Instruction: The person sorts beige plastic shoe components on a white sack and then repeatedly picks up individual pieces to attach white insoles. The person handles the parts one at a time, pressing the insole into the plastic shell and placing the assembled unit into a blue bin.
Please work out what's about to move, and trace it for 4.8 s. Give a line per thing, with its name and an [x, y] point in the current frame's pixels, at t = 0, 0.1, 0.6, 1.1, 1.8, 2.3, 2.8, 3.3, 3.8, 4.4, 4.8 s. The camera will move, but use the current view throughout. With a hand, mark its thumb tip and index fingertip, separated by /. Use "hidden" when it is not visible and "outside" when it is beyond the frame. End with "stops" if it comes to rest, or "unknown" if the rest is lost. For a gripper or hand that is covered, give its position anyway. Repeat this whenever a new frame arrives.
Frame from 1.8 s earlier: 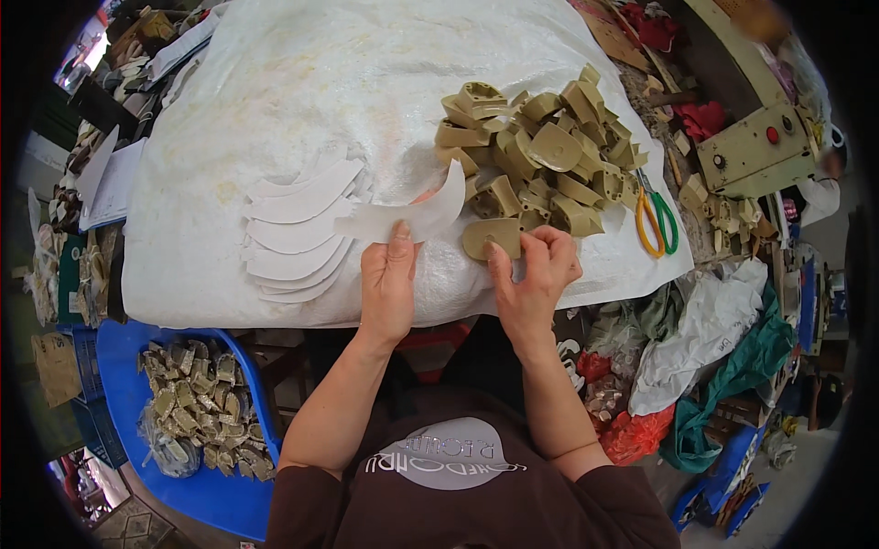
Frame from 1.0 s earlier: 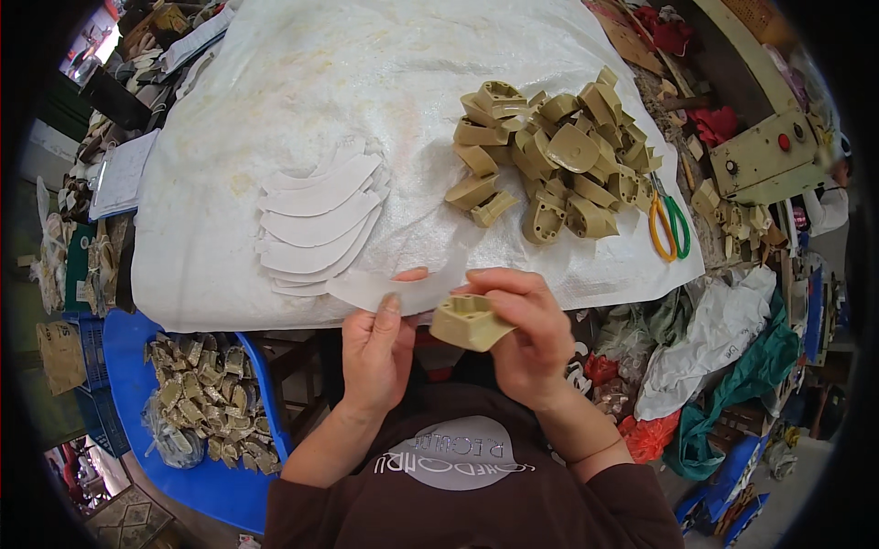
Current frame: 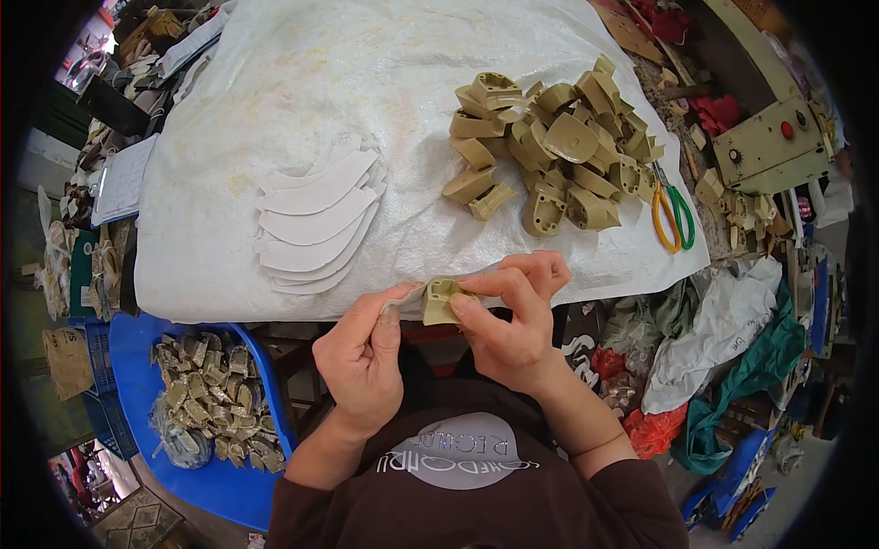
beige plastic shoe heel: [442, 302] [441, 300] [449, 295] [450, 315] [453, 329] [446, 316] [460, 326] [453, 313] [465, 316] [444, 326] [464, 350]
white curved strip: [408, 301] [411, 301] [435, 307] [452, 329] [471, 307] [464, 315] [462, 327] [460, 339] [428, 312] [436, 295] [430, 293]
left hand: [394, 307]/[404, 285] [396, 307]/[406, 288] [430, 309]/[429, 286] [466, 322]/[447, 318] [444, 352]/[441, 355] [442, 330]/[435, 330] [450, 335]/[441, 329] [451, 319]/[438, 314] [461, 331]/[454, 326] [438, 323]/[433, 260] [437, 334]/[439, 260]
right hand: [461, 318]/[452, 301] [464, 318]/[449, 301] [463, 312]/[455, 294] [462, 330]/[448, 311] [509, 307]/[474, 305] [486, 315]/[458, 293] [462, 307]/[447, 275] [460, 315]/[468, 298] [490, 318]/[476, 275] [454, 343]/[455, 290] [448, 320]/[436, 310]

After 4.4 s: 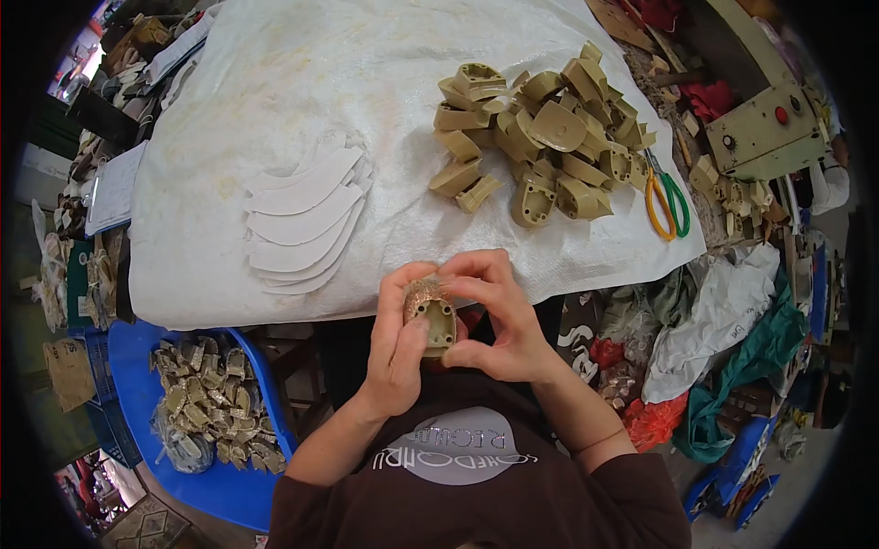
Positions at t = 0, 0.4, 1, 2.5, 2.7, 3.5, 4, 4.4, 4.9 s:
beige plastic shoe heel: [433, 321] [453, 345] [423, 308] [448, 307] [435, 309] hidden hidden hidden hidden
white curved strip: [423, 291] [417, 289] [409, 285] [457, 280] [438, 282] hidden hidden hidden hidden
beige plastic shoe heel: [477, 192] [477, 192] [477, 192] [477, 192] [477, 192] [477, 192] [477, 192] [477, 192] [477, 256]
white curved strip: [306, 192] [306, 192] [306, 192] [306, 192] [306, 192] [306, 192] [328, 164] [335, 258] [433, 204]
left hand: [425, 319]/[421, 255] [423, 331]/[426, 255] [397, 302]/[390, 240] [458, 311]/[430, 296] [444, 311]/[411, 291] [231, 329]/[211, 305] [324, 265]/[313, 229] [347, 260]/[381, 227] [421, 213]/[443, 181]
right hand: [444, 339]/[441, 285] [437, 316]/[424, 306] [453, 309]/[426, 261] [469, 281]/[439, 269] [445, 298]/[431, 264] [333, 189]/[318, 174] [379, 168]/[370, 165] [471, 225]/[495, 186] [487, 261]/[481, 243]

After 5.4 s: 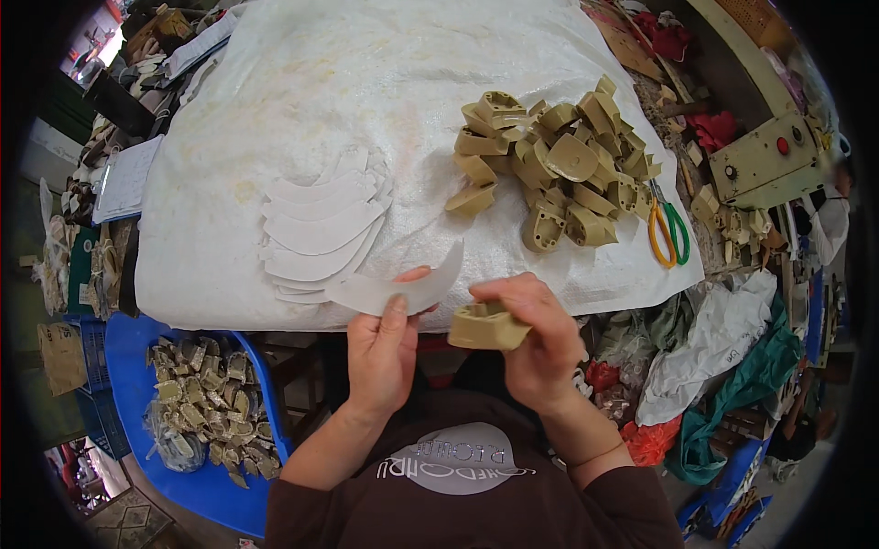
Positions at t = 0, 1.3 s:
beige plastic shoe heel: [486, 327] [445, 309]
white curved strip: [398, 294] [411, 314]
left hand: [394, 299]/[419, 271] [397, 323]/[409, 303]
right hand: [482, 327]/[495, 303] [466, 331]/[453, 309]

